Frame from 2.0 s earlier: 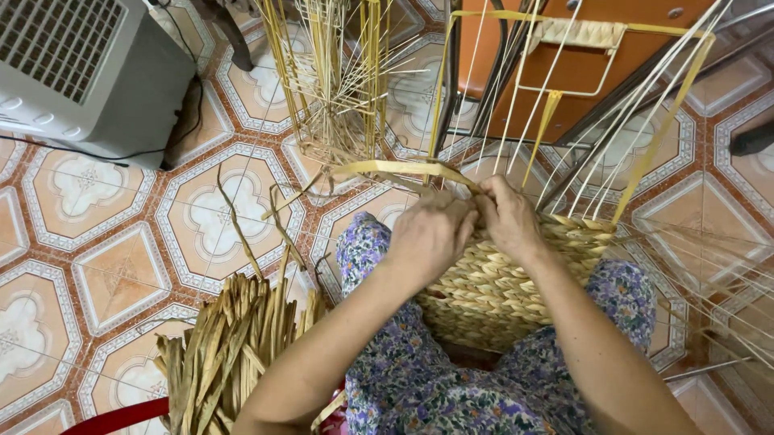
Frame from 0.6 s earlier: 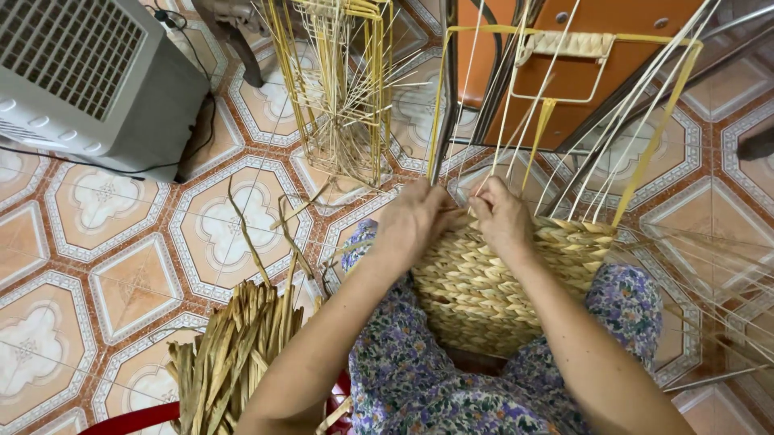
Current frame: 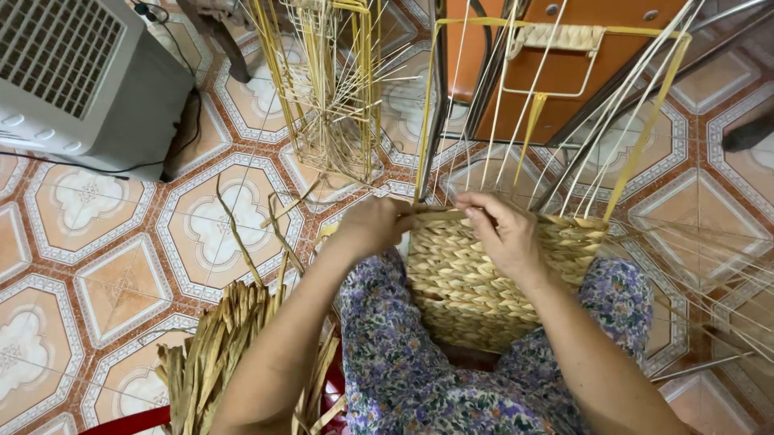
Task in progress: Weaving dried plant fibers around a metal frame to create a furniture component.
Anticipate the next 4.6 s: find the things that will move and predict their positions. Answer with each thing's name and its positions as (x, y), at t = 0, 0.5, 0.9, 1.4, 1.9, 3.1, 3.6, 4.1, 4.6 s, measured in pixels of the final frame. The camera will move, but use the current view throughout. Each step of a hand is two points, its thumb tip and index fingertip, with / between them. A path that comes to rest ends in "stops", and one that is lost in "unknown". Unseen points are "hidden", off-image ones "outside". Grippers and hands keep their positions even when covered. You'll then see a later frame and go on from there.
yellow metal frame with woven panel: (508, 245) (506, 241) (507, 240) (508, 239) (508, 239) (504, 239) (503, 243) (498, 233) (499, 237)
pale dried fiber strip: (329, 230) (343, 250) (345, 253) (344, 253) hidden (335, 177) (277, 268) (304, 212) (285, 294)
tan dried fiber strip: hidden (410, 138) (414, 144) (336, 193) (323, 201) (215, 248) (322, 216) (419, 125) (391, 154)
left hand: (422, 224)/(414, 218) (442, 209)/(437, 203) (449, 195)/(453, 196) (436, 213)/(424, 201) (421, 204)/(413, 194) (413, 198)/(403, 182) (406, 222)/(412, 196) (413, 194)/(404, 188) (409, 177)/(417, 183)
right hand: (464, 215)/(458, 200) (455, 201)/(455, 197) (456, 197)/(451, 192) (452, 194)/(451, 188) (436, 210)/(437, 198) (431, 201)/(427, 192) (444, 190)/(444, 189) (426, 186)/(428, 176) (422, 194)/(418, 190)

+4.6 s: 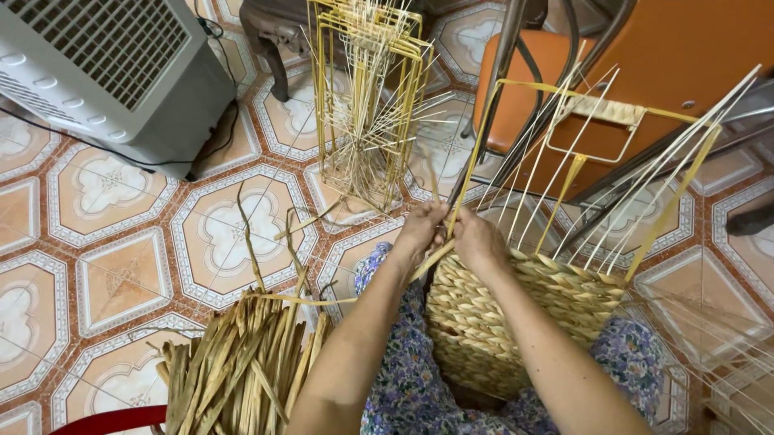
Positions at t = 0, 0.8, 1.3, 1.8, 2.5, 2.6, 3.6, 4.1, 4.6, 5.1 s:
pale dried fiber strip: (308, 300) (369, 267) (369, 225) (395, 210) (499, 219) (534, 210) (484, 334) (498, 336) (589, 289) (567, 248)
tan dried fiber strip: (433, 181) (380, 194) (402, 180) (432, 205) (472, 239) (486, 249) (495, 216) (490, 234) hidden hidden
left hand: (446, 206)/(451, 213) (442, 274)/(430, 270) (433, 227)/(434, 223) (447, 223)/(457, 222) (450, 229)/(450, 217) (446, 232)/(457, 213) (464, 213)/(462, 212) (469, 211)/(473, 219) (475, 234)/(476, 230) (479, 219)/(477, 223)
right hand: (458, 224)/(454, 220) (423, 224)/(431, 221) (427, 214)/(443, 219) (470, 221)/(477, 200) (491, 262)/(487, 259) (512, 286)/(507, 286) (480, 230)/(479, 221) (508, 244)/(515, 246) (523, 230)/(515, 220) (527, 228)/(515, 227)

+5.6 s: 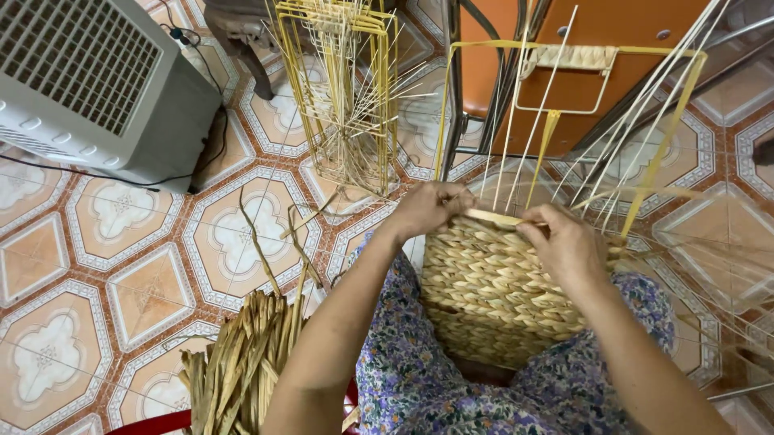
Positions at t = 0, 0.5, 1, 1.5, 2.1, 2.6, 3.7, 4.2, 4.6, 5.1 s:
yellow metal frame with woven panel: (522, 250) (523, 245) (525, 246) (522, 252) (500, 249) (499, 247) (534, 238) (534, 238) (531, 248) (530, 250)
pale dried fiber strip: (580, 203) (569, 225) (586, 232) (501, 238) (520, 226) (520, 226) (520, 226) (520, 226) (501, 232) (496, 240)
wide dried fiber strip: hidden hidden hidden hidden hidden (294, 315) (556, 300) (587, 276) (613, 256) (604, 241)
left hand: (472, 211)/(473, 209) (457, 201)/(459, 184) (471, 202)/(469, 206) (479, 212)/(479, 208) (322, 272)/(323, 260) (319, 348)/(303, 350) (472, 355)/(474, 349) (448, 282)/(451, 271) (479, 208)/(478, 198) (478, 225)/(474, 222)
right hand: (523, 230)/(529, 223) (505, 260)/(493, 237) (491, 202)/(489, 190) (503, 227)/(516, 219) (556, 250)/(556, 237) (548, 259)/(549, 244) (649, 260)/(628, 258) outside/(759, 235) (508, 220)/(512, 216) (482, 215)/(484, 208)

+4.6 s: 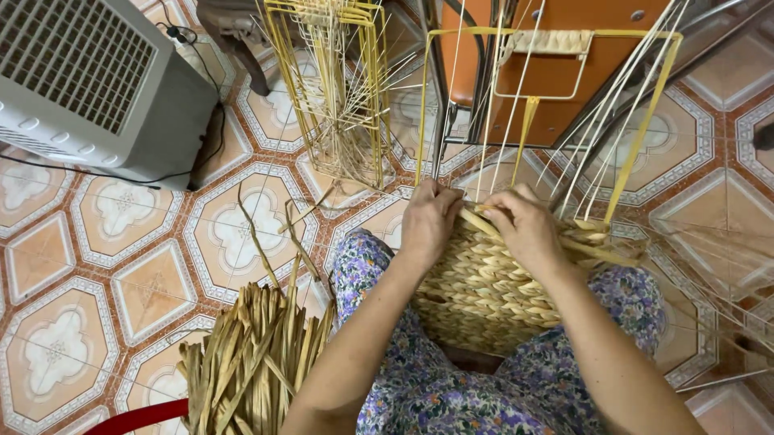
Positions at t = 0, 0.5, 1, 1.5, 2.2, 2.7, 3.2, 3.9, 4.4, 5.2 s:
pale dried fiber strip: (486, 227) (480, 235) (476, 234) (537, 174) (608, 200) (562, 210) (539, 223) (512, 238) (511, 240) (502, 233)
wide dried fiber strip: (587, 248) (578, 234) (567, 227) (585, 246) (532, 286) (517, 265) (626, 188) (576, 215) (583, 206) (564, 230)
left hand: (458, 203)/(456, 193) (455, 220)/(450, 217) (462, 196)/(457, 189) (465, 198)/(457, 193) (469, 203)/(471, 201) (464, 187)/(463, 182) (493, 216)/(483, 207) (480, 208)/(477, 204) (494, 204)/(493, 199) (487, 197)/(487, 184)
right hand: (487, 215)/(491, 211) (462, 211)/(464, 203) (484, 244)/(494, 237) (492, 203)/(486, 195) (523, 211)/(523, 194) (512, 231)/(525, 217) (509, 214)/(509, 196) (555, 204)/(535, 203) (545, 212)/(531, 205) (521, 240)/(531, 235)

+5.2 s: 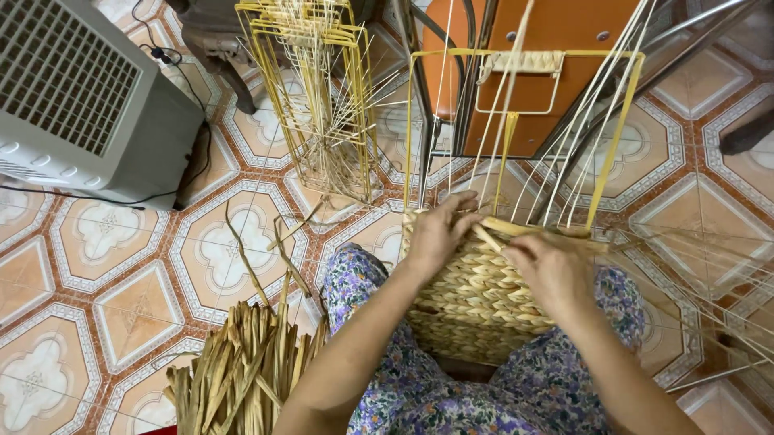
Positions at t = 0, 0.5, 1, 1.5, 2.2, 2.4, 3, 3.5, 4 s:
pale dried fiber strip: (491, 240) (559, 163) (566, 198) (510, 210) (535, 237) hidden hidden hidden hidden
wide dried fiber strip: (550, 236) (508, 225) (510, 230) (512, 236) (525, 250) (545, 252) (555, 240) (573, 174) (547, 220)
left hand: (474, 207)/(474, 194) (489, 212)/(477, 216) (488, 199)/(480, 202) (491, 206)/(491, 209) (474, 197)/(479, 187) (443, 195)/(448, 181) (506, 238)/(510, 221) (508, 210)/(500, 212) (507, 215)/(509, 209)
right hand: (509, 248)/(518, 242) (521, 201)/(529, 198) (514, 201)/(508, 190) (532, 200)/(525, 197) (587, 238)/(583, 238) (663, 247)/(660, 248) (595, 262)/(596, 261) (527, 196)/(530, 197) (577, 219)/(562, 210)

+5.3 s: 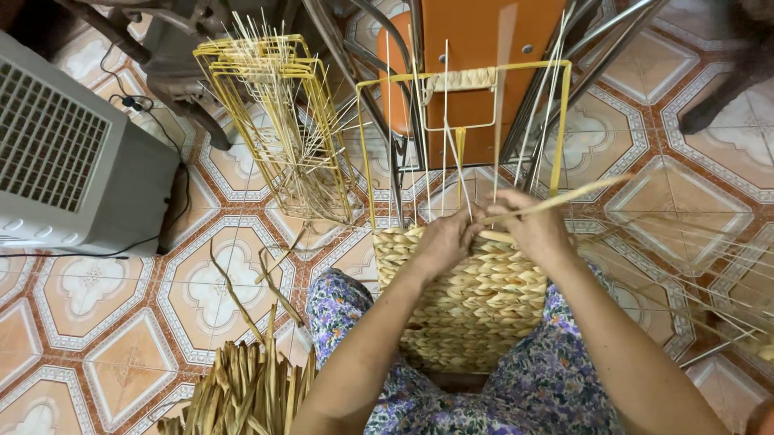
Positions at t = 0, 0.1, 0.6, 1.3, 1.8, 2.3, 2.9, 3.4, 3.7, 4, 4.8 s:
wide dried fiber strip: (498, 237) (509, 241) (519, 249) (511, 249) (511, 252) (511, 252) (511, 252) (525, 259) (513, 251) (517, 265) (524, 208)
golden dried fiber strip: hidden hidden hidden hidden hidden (265, 365) (475, 295) (551, 242) (503, 230) (509, 232) (523, 237)
left hand: (481, 223)/(479, 221) (480, 221)/(482, 218) (489, 228)/(489, 223) (440, 244)/(440, 216) (238, 371)/(245, 365) (286, 376)/(281, 376) (451, 305)/(456, 310) (487, 230)/(484, 224) (484, 233)/(482, 233) (482, 244)/(479, 240) (497, 222)/(487, 226)
right hand: (501, 210)/(499, 198) (518, 191)/(513, 188) (524, 231)/(523, 216) (535, 242)/(552, 242) (568, 283)/(576, 286) (592, 287)/(590, 284) (489, 301)/(480, 283) (691, 272)/(693, 258) (519, 236)/(520, 234) (495, 233)/(494, 223) (538, 219)/(540, 207)

